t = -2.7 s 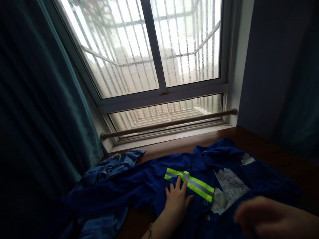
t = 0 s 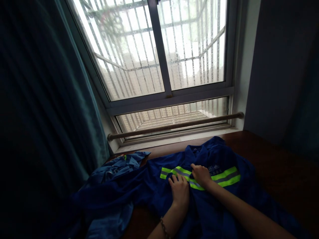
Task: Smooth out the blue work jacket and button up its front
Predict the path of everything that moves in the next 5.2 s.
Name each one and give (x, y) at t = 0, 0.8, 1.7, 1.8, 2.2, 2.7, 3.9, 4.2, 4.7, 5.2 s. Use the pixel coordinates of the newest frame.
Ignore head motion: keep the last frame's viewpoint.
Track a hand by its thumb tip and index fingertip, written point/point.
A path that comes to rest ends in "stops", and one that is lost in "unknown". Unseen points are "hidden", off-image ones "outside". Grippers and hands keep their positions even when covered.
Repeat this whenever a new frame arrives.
right hand: (194, 169)/(192, 167) (190, 178)/(191, 166) (210, 182)/(204, 169) (209, 180)/(204, 168) (201, 186)/(200, 176) (204, 182)/(208, 183) (200, 180)/(198, 189) (200, 180)/(198, 190) (197, 184)/(195, 184) (199, 185)/(199, 187)

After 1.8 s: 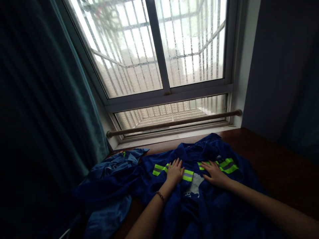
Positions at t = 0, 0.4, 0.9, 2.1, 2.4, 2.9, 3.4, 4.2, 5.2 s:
dark blue work jacket with reflective stripes: (195, 194) (194, 192) (195, 191) (193, 193) (193, 193) (193, 192) (193, 193) (190, 189) (188, 179)
left hand: (184, 168)/(183, 161) (192, 184)/(193, 174) (191, 186)/(191, 187) (194, 190)/(196, 190) (196, 193)/(199, 194) (197, 196)/(201, 198) (190, 184)/(192, 183) (186, 179)/(187, 178) (187, 169)/(185, 169)
right hand: (204, 175)/(200, 165) (197, 181)/(197, 172) (200, 177)/(203, 178) (195, 175)/(193, 184) (196, 175)/(194, 185) (193, 179)/(191, 179) (195, 180)/(195, 182) (192, 180)/(189, 181) (190, 167)/(187, 170)

